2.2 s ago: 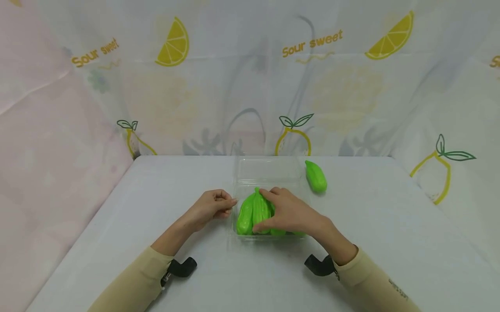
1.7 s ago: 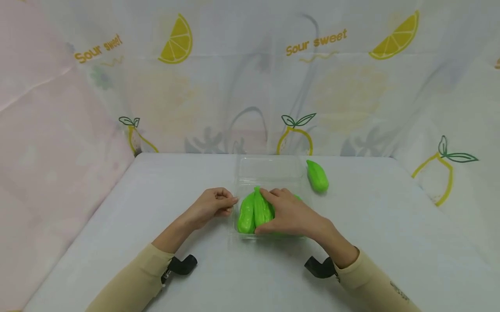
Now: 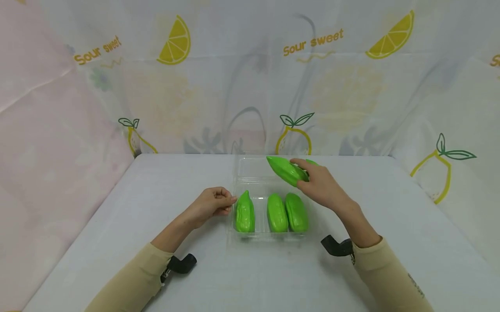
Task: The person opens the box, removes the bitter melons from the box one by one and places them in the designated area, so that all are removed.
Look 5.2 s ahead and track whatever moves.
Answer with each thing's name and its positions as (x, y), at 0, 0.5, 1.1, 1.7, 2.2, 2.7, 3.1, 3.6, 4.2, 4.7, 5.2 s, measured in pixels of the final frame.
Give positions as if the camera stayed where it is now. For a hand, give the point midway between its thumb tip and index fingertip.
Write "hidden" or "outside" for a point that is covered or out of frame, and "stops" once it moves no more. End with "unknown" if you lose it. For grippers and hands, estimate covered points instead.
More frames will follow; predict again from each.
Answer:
green bitter melon: (287, 171) (303, 161) (322, 157) (331, 166) (331, 173) stops
right hand: (291, 171) (305, 163) (323, 159) (331, 167) (331, 173) (329, 174) (330, 175) (332, 174) (330, 167) (318, 165) (305, 170)

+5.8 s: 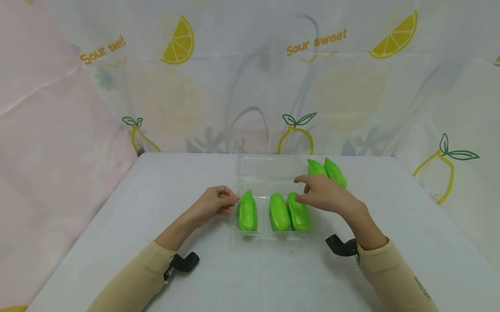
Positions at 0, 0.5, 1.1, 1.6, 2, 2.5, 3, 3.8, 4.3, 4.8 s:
green bitter melon: (298, 212) (298, 217) (296, 214) (293, 204) (296, 197) (301, 185) (316, 172) (347, 162) (353, 168) (352, 174)
right hand: (292, 192) (286, 208) (286, 206) (287, 194) (291, 188) (297, 177) (314, 164) (346, 155) (352, 161) (351, 169)

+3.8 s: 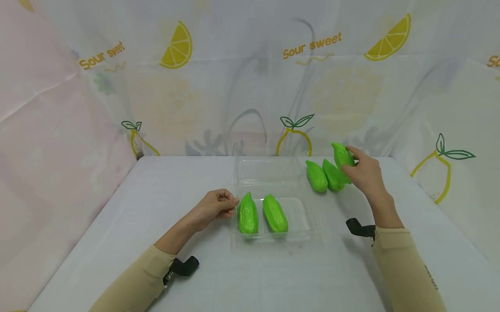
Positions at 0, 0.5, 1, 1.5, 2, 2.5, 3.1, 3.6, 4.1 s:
green bitter melon: (344, 162) (350, 168) (348, 174) stops
right hand: (343, 156) (350, 162) (349, 170) (346, 172) (345, 170) (333, 164) (305, 169) (287, 182) (272, 202)

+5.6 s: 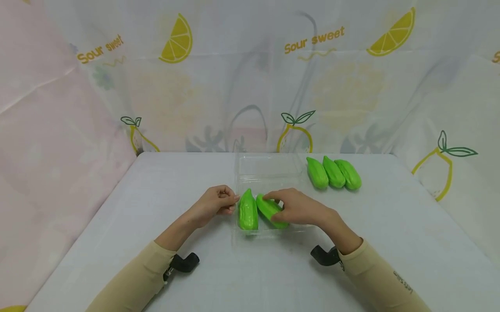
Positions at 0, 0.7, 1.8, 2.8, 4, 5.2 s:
green bitter melon: (271, 211) (272, 210) (284, 192) (316, 169) (354, 156) (363, 173)
right hand: (263, 210) (265, 208) (279, 191) (312, 165) (354, 154) (364, 171)

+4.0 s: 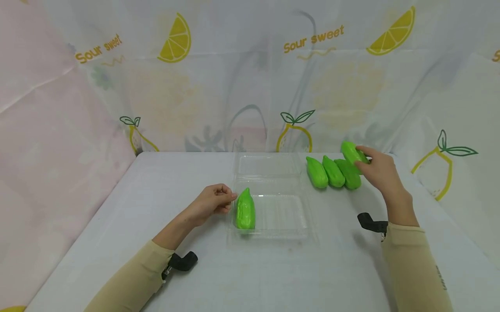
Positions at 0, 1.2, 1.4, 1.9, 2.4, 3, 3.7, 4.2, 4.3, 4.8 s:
green bitter melon: (354, 156) (363, 173) stops
right hand: (354, 154) (364, 170) (364, 170) (364, 167) (354, 159) (325, 160) (289, 174) (265, 186) (260, 190) (244, 204)

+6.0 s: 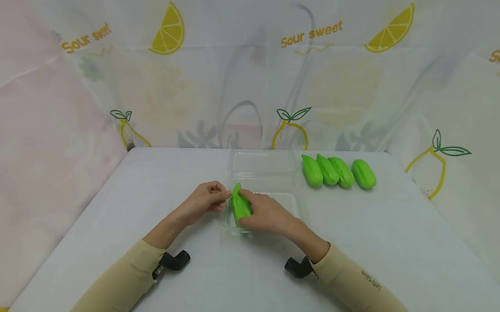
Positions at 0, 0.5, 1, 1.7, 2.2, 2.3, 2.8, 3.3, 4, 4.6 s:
green bitter melon: (241, 206) (246, 205) (256, 192) (285, 172) (317, 152) (327, 149) (357, 148) (378, 153) (379, 170) (373, 170)
right hand: (235, 206) (243, 205) (254, 193) (284, 172) (317, 153) (325, 150) (356, 147) (379, 154) (383, 171) (378, 172)

